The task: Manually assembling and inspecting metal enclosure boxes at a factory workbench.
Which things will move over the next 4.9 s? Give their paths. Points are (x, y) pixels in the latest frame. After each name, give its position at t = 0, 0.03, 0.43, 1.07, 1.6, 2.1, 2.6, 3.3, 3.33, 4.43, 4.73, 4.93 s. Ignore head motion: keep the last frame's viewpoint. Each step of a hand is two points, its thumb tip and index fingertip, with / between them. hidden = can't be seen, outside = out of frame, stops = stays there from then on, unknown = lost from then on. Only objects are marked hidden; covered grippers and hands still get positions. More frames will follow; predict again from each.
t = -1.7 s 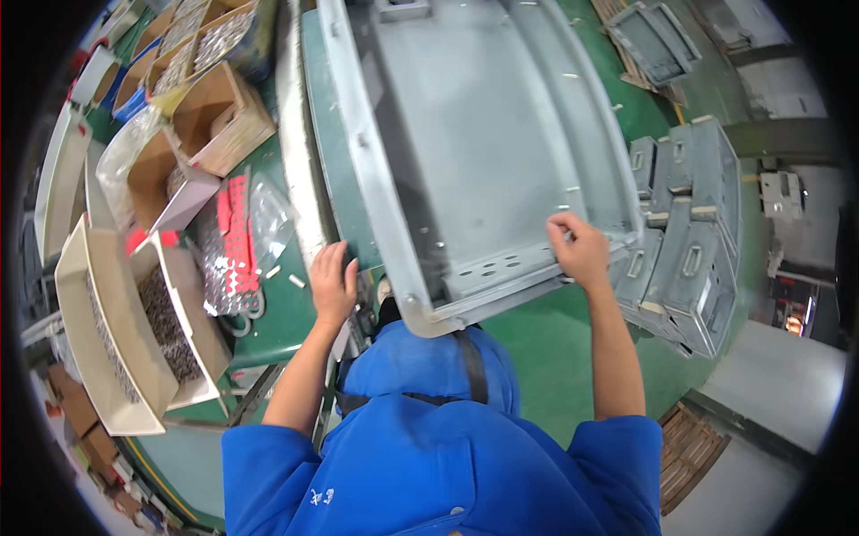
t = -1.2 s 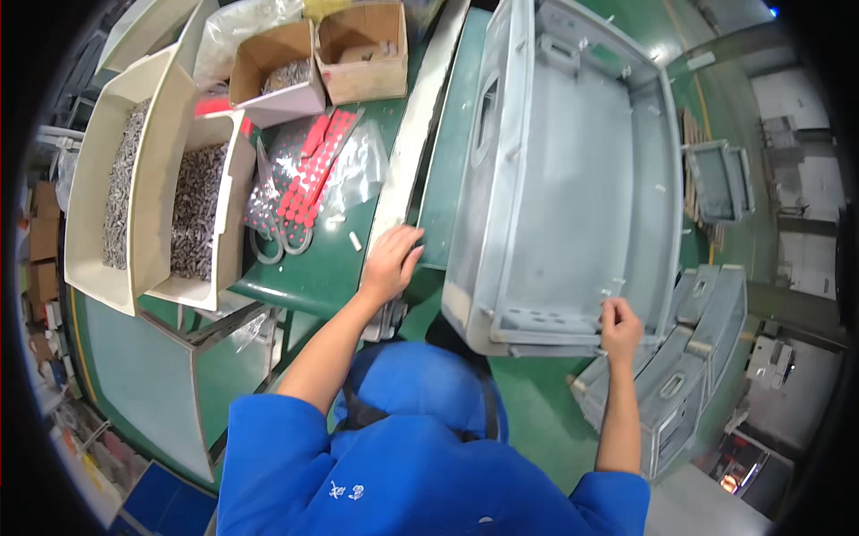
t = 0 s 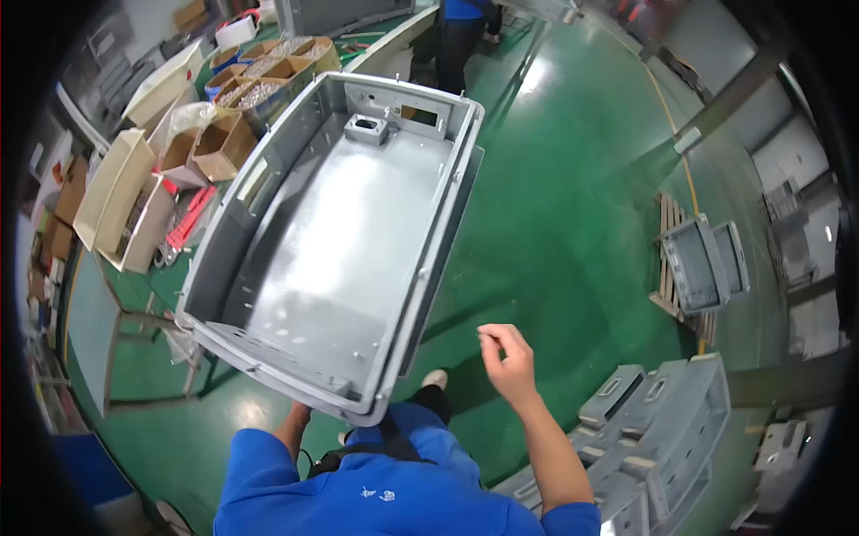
gray metal enclosure box: (342, 241) (342, 241) (342, 241) (342, 241) (346, 218) (337, 243) (343, 245) (347, 246) (345, 245) (341, 221) (334, 218) (334, 224)
left hand: (319, 389)/(320, 386) (326, 391)/(327, 388) (401, 427)/(399, 422) (398, 303)/(381, 302) (372, 328)/(387, 341) (344, 360)/(378, 383) (353, 336)/(385, 357) (355, 342)/(388, 363) (355, 341)/(387, 362) (365, 327)/(367, 346) (358, 318)/(363, 341) (362, 321)/(375, 343)
right hand: (480, 349)/(476, 342) (494, 342)/(492, 336) (512, 318)/(508, 317) (463, 147)/(457, 136) (458, 168)/(462, 159) (460, 184)/(449, 181) (463, 182)/(447, 178) (467, 180)/(447, 174) (466, 180)/(448, 174) (444, 157)/(450, 157) (436, 151)/(450, 155) (438, 151)/(452, 153)

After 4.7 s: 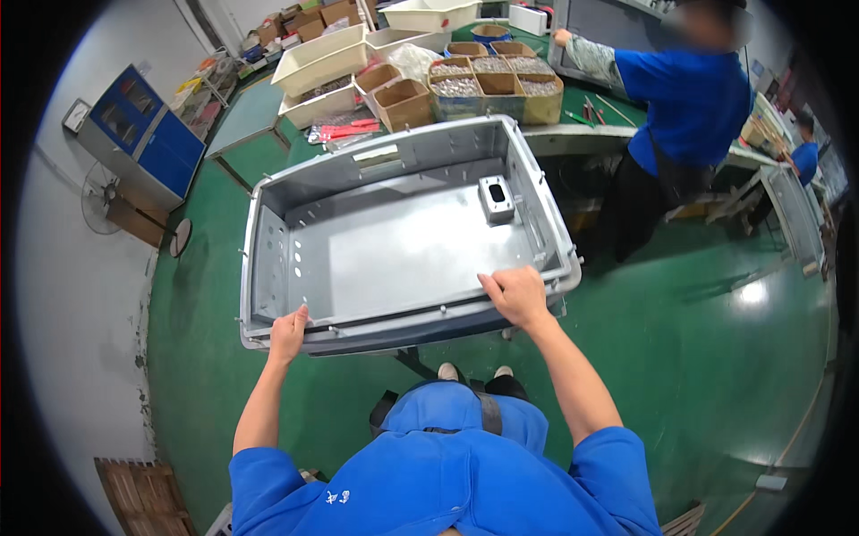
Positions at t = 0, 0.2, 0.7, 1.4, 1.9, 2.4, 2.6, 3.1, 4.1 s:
gray metal enclosure box: (405, 239) (397, 235) (382, 233) (380, 171) (382, 154) (389, 139) (389, 137) (393, 142) (428, 274)
left hand: (304, 307)/(306, 320) (303, 311)/(307, 329) (283, 281)/(286, 307) (264, 134)/(269, 119) (314, 139)/(309, 113) unknown
right hand: (483, 278)/(500, 294) (484, 280)/(501, 294) (507, 232)/(517, 233) (456, 50)/(478, 65) (444, 46)/(446, 41) (434, 44)/(439, 40) (431, 45)/(437, 41) (433, 68)/(446, 51) (528, 328)/(521, 281)

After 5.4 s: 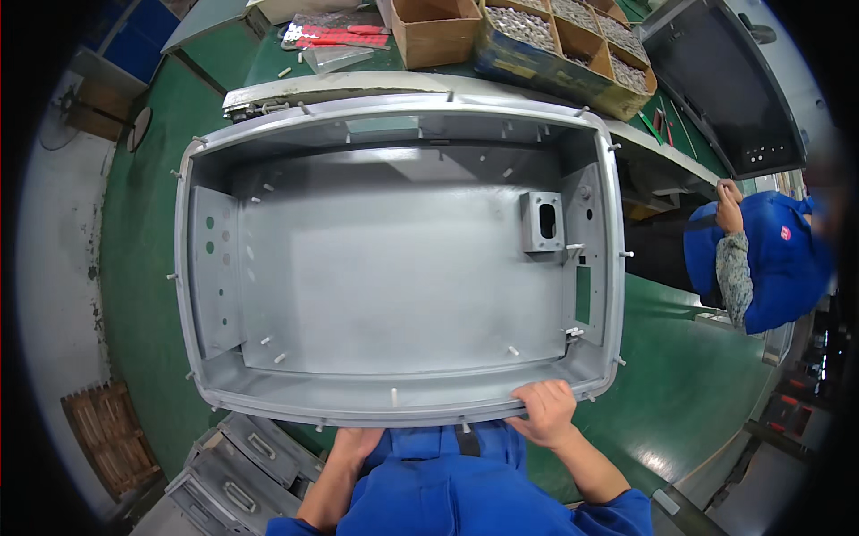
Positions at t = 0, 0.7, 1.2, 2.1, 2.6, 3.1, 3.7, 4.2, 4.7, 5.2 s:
gray metal enclosure box: (400, 257) (374, 265) (355, 290) (388, 272) (358, 254) stops
small white stud cap: hidden hidden hidden (567, 242) (584, 345) (556, 374) (548, 330) (496, 344) (286, 347) (279, 351)
left hand: (360, 396)/(377, 387) (374, 395)/(391, 395) (377, 410)/(397, 411) (393, 403)/(408, 400) (294, 433)/(285, 414) (288, 425)/(266, 388) (296, 425)/(277, 389) (318, 420)/(305, 400) (183, 384)/(183, 375) (181, 279)/(188, 273)
right hand: (508, 417)/(518, 395) (443, 147)/(456, 146) (470, 148)/(475, 141) (568, 253)/(563, 233) (583, 352)/(580, 333) (560, 379)/(556, 368) (551, 340)/(552, 327) (499, 355)/(500, 343) (285, 363)/(290, 356) (277, 359)/(282, 355)

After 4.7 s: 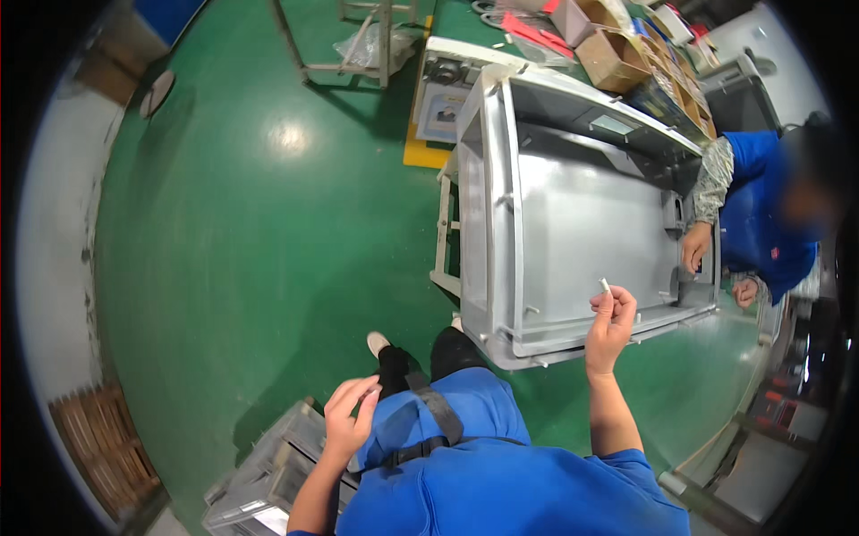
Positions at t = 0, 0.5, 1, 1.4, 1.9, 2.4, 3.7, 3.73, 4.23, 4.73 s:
small white stud cap: (605, 285) (608, 248) (620, 260) (633, 264) (632, 308) (643, 247) outside outside (515, 22) (523, 22)
left hand: (379, 390)/(380, 377) (379, 243)/(388, 237) (408, 111)/(410, 115) (473, 26)/(485, 30) (564, 92)/(587, 93) (566, 95)/(583, 98) (469, 42)/(480, 45) (458, 38)/(467, 41) (412, 8)/(419, 12) outside
right hand: (607, 299)/(607, 293) (594, 300)/(599, 295) (612, 314)/(615, 312) (609, 317)/(611, 321) (623, 333)/(616, 332) (629, 275)/(624, 272) (541, 15)/(537, 16) (529, 15)/(526, 17) (520, 61)/(527, 60) (522, 88)/(532, 95)

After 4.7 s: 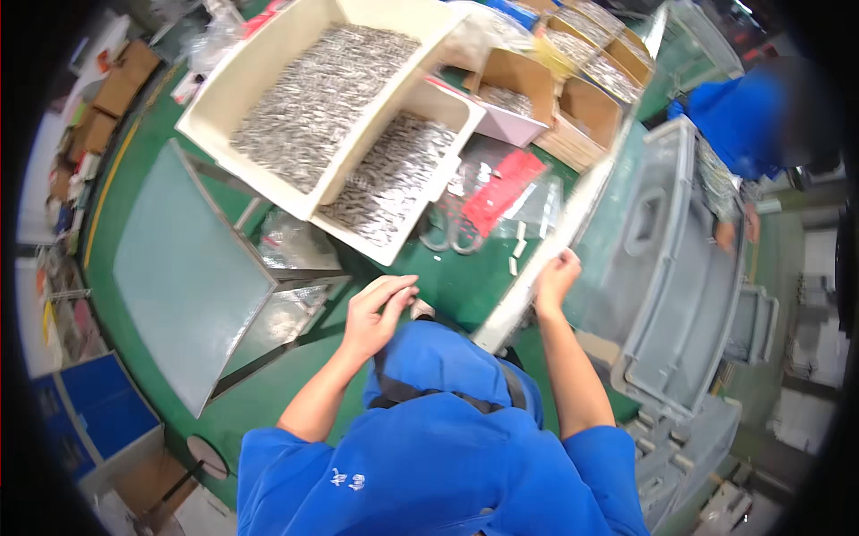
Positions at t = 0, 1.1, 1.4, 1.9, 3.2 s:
left hand: (401, 291)/(409, 278) (372, 210)/(380, 195) (374, 207)/(381, 198) (381, 209)/(385, 208) (393, 153)/(394, 148)
right hand: (555, 258)/(563, 250) (565, 245)/(574, 252) stops

